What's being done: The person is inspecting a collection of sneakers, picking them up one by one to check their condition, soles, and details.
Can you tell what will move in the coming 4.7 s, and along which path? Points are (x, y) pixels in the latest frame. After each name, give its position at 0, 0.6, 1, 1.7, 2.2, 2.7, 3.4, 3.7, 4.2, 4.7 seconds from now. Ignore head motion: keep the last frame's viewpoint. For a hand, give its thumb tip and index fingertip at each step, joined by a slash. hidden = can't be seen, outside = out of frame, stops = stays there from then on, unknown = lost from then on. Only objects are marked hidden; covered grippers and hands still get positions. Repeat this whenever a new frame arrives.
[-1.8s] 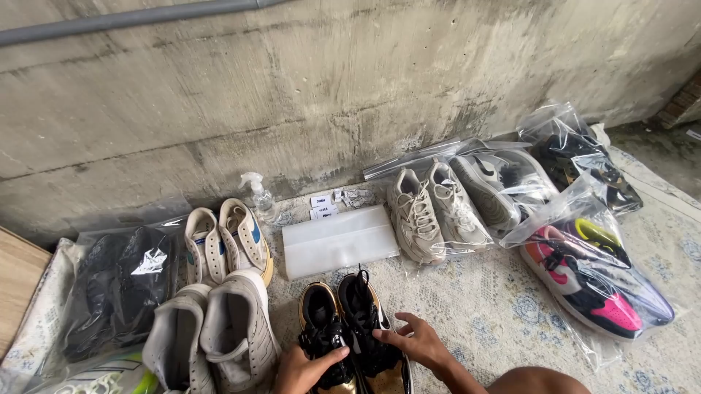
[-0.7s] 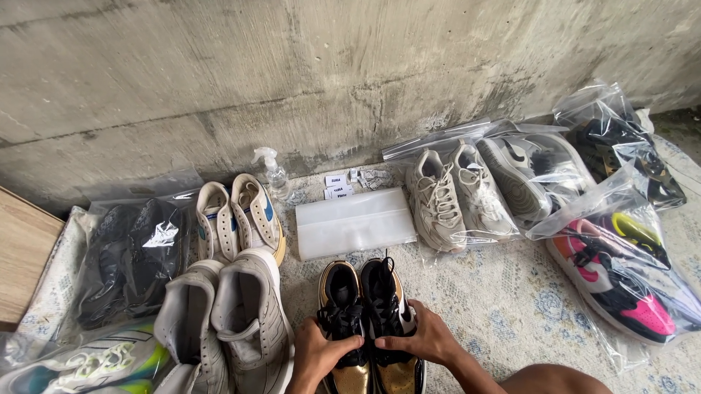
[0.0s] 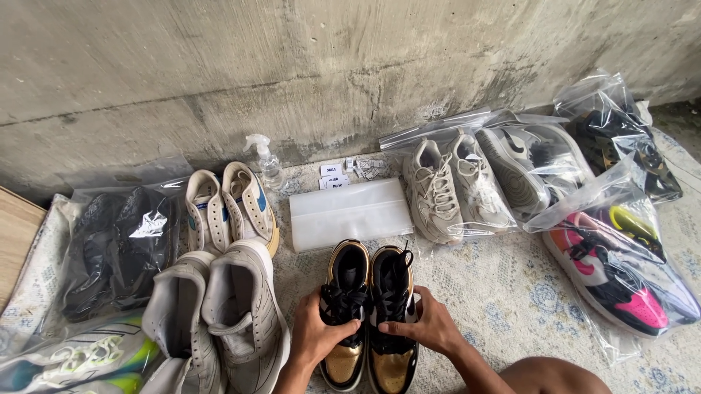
black, white and gold sneaker: (345, 309) (345, 310) (342, 309) (315, 293) (332, 301) (356, 314) (350, 309) (313, 302) (340, 306) (365, 309)
black, white and gold sneaker: (392, 313) (389, 309) (387, 305) (390, 310) (375, 312) stops
left hand: (356, 324)/(336, 291) (371, 326)/(341, 295) (360, 319)/(333, 292) (318, 302)/(322, 290) (310, 304)/(339, 300) (347, 334)/(366, 311) (361, 334)/(367, 305) (328, 306)/(347, 283) (346, 322)/(370, 302) (396, 331)/(359, 288)
right hand: (383, 330)/(406, 294) (374, 330)/(407, 273) (368, 324)/(401, 271) (376, 307)/(413, 273) outside/(329, 356) (375, 357)/(372, 300) (375, 356)/(385, 282) (348, 384)/(355, 314) (367, 344)/(362, 281) (419, 284)/(377, 268)

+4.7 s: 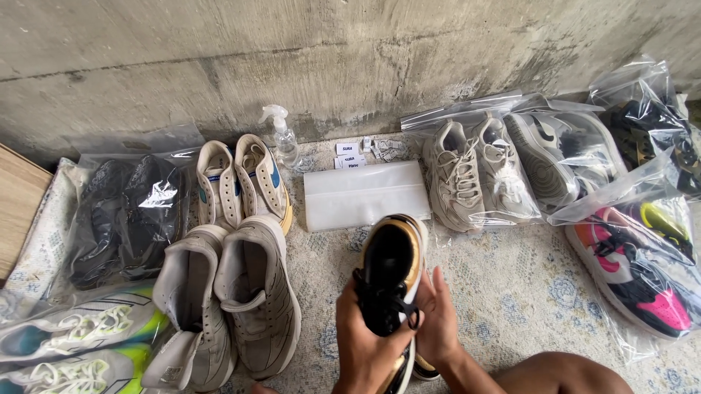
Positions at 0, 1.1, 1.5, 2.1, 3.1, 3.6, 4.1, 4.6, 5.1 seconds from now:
black, white and gold sneaker: (387, 293) (360, 297) (358, 309) (356, 267) (352, 273) (375, 303) (365, 296) (342, 332) (352, 338)
left hand: (418, 318)/(380, 272) (338, 284)/(278, 228) (282, 263)/(292, 244) (313, 279)/(346, 258) (305, 277)/(342, 263) (335, 287)/(365, 276) (325, 279)/(361, 269) (345, 315)/(346, 284) (344, 310)/(349, 295)
right hand: (443, 271)/(397, 252) (412, 344)/(388, 321) (401, 326)/(383, 325) (375, 300)/(371, 257) outside/(328, 374) (396, 244)/(391, 223) (379, 258)/(370, 250) (353, 312)/(346, 304) (354, 299)/(360, 302)

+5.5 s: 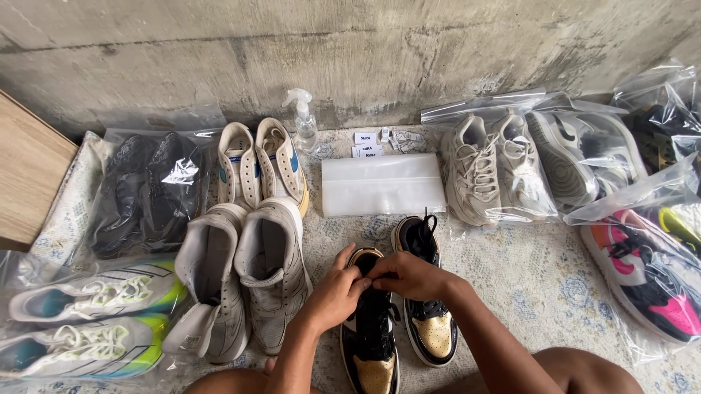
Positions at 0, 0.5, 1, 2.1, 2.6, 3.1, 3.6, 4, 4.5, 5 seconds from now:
black, white and gold sneaker: (370, 325) (368, 322) (367, 324) (372, 326) (372, 323) (372, 302) (380, 309) (388, 306) (384, 320) (412, 284)
left hand: (367, 284)/(356, 291) (358, 274)/(357, 284) (362, 283)/(359, 285) (371, 267)/(354, 239) (358, 269)/(369, 248) (352, 263)/(354, 229) (342, 252)/(340, 226) (359, 264)/(364, 240) (384, 283)/(389, 281) (358, 260)/(382, 252)
right hand: (378, 288)/(369, 287) (377, 282)/(375, 285) (372, 280)/(375, 286) (382, 263)/(382, 248) (387, 270)/(376, 256) (387, 296)/(402, 257) (414, 310)/(376, 314) (413, 320)/(400, 287) (430, 296)/(425, 261) (478, 278)/(456, 262)

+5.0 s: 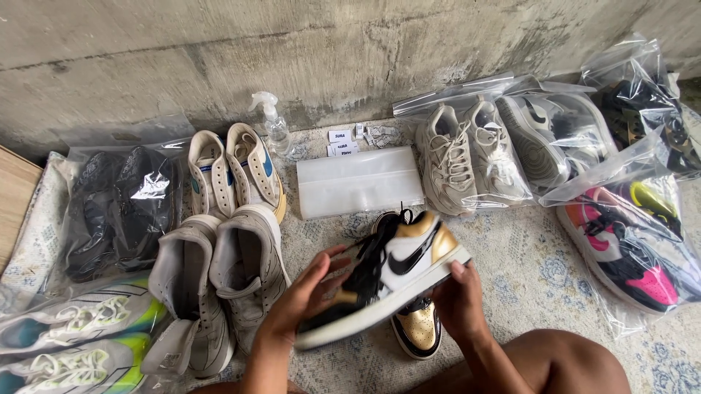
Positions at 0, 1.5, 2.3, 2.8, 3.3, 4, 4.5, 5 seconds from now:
black, white and gold sneaker: (386, 279) (350, 247) (342, 268) (325, 298) (333, 291) stops
left hand: (327, 260)/(356, 249) (313, 254)/(345, 230) (292, 256)/(338, 234) (273, 236)/(286, 235) (299, 244)/(296, 230) (310, 255)/(297, 225) (312, 260)/(301, 226) (311, 261)/(297, 227)
right hand: (450, 268)/(430, 254) (354, 331)/(394, 274) (372, 338)/(369, 267) (375, 355)/(355, 278) (383, 345)/(363, 276) (393, 347)/(364, 277) stops

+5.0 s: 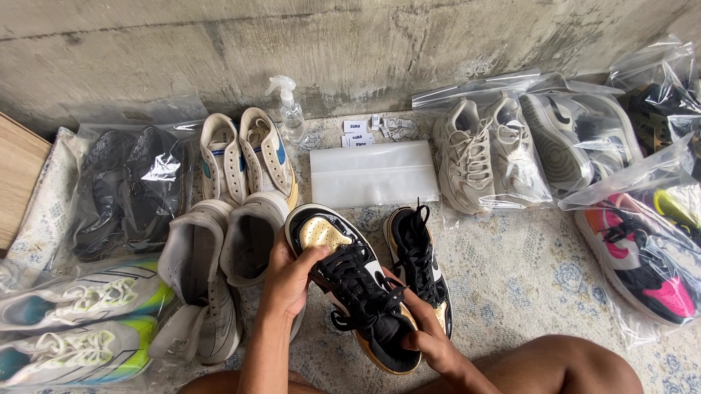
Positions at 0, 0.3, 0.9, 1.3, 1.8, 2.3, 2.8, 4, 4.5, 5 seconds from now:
black, white and gold sneaker: (353, 287) (353, 289) (368, 271) (348, 291) (348, 293) (348, 292) (347, 287) (354, 293) (380, 241) (352, 239)
left hand: (327, 255)/(312, 219) (330, 251)/(316, 221) (364, 255)/(322, 206) (348, 238)/(328, 252) (343, 238)/(329, 257) (340, 238)/(318, 249) (326, 231)/(323, 249) (311, 232)/(337, 241) (281, 235)/(357, 228) (293, 235)/(327, 221)
right hand: (409, 351)/(376, 273) (393, 337)/(379, 274) (397, 328)/(389, 258) (363, 359)/(370, 275) (360, 356)/(365, 279) (364, 356)/(366, 280) (361, 349)/(367, 279) (424, 280)/(423, 232) (464, 271)/(449, 233) (402, 310)/(415, 254)

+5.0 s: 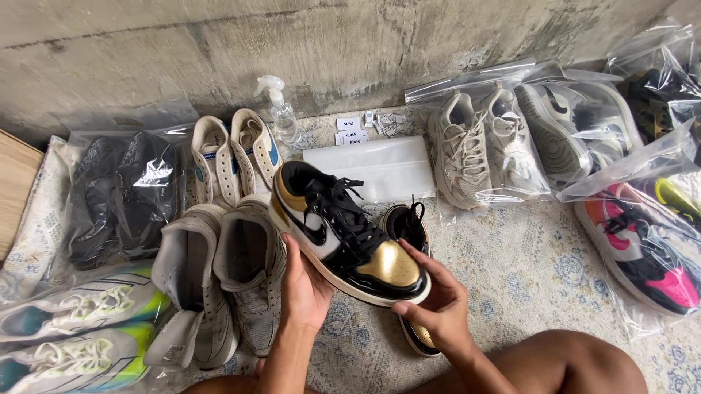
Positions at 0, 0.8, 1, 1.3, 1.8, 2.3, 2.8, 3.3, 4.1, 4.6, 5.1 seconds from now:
black, white and gold sneaker: (345, 239) (369, 251) (379, 248) (374, 248) (369, 251) (378, 251) (355, 255) (363, 256) (375, 255) (373, 255) (357, 257)
left hand: (286, 236)/(321, 221) (371, 281)/(358, 230) (387, 289)/(373, 218) (390, 289)/(371, 215) (390, 280)/(369, 231) (371, 262)/(345, 217) (380, 272)/(362, 236) (381, 271)/(372, 241) (397, 294)/(375, 231) (398, 290)/(375, 235) (370, 281)/(367, 252)
right hand: (397, 308)/(410, 251) (384, 306)/(392, 254) (389, 296)/(400, 252) (391, 296)/(400, 254) (383, 299)/(396, 253) (388, 297)/(400, 253) (373, 308)/(391, 253) (382, 311)/(385, 266) (385, 306)/(389, 259) (385, 304)/(391, 256) (384, 312)/(386, 250)

